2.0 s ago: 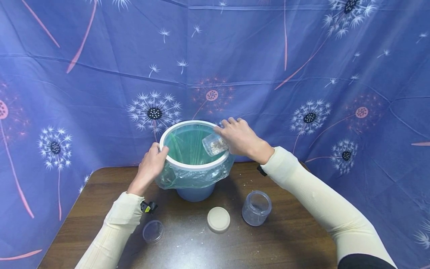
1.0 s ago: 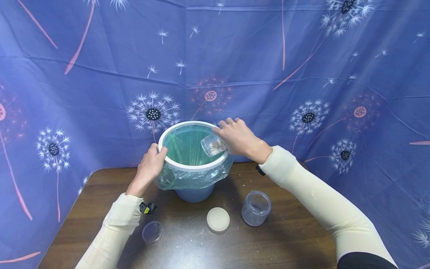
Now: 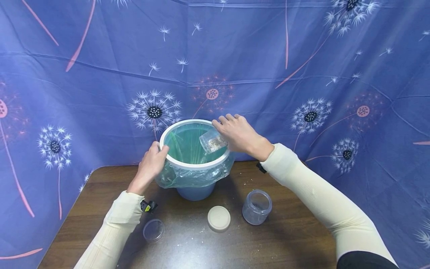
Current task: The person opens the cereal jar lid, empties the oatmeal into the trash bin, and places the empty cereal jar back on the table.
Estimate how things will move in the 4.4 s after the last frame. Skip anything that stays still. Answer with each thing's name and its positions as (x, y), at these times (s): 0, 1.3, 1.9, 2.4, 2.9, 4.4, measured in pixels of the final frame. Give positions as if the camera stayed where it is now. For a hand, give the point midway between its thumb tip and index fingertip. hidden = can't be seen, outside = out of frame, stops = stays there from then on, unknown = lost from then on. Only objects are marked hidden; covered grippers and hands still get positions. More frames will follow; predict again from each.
tall clear plastic cereal jar: (216, 140) (215, 140) (213, 141) (210, 139) (208, 131) (212, 131)
right hand: (226, 132) (225, 130) (224, 129) (220, 128) (217, 120) (221, 132)

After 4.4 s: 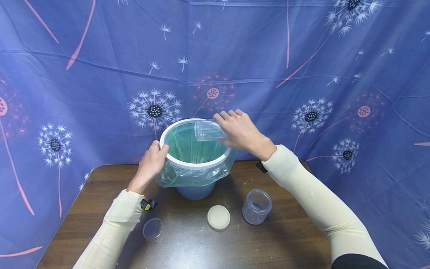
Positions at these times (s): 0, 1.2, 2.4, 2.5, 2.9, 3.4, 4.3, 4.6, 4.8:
tall clear plastic cereal jar: (212, 130) (211, 127) (215, 121) (217, 120) (225, 121) (234, 128) (235, 155) (233, 165) (230, 171)
right hand: (221, 131) (216, 130) (218, 123) (220, 123) (225, 123) (233, 128) (234, 153) (232, 164) (229, 170)

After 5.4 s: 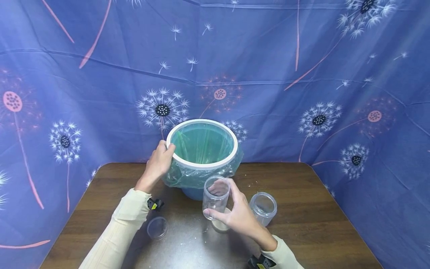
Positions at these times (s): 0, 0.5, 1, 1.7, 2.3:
tall clear plastic cereal jar: (216, 197) (204, 207) (198, 214) (196, 216) (194, 217)
right hand: (213, 198) (200, 207) (195, 215) (193, 216) (192, 218)

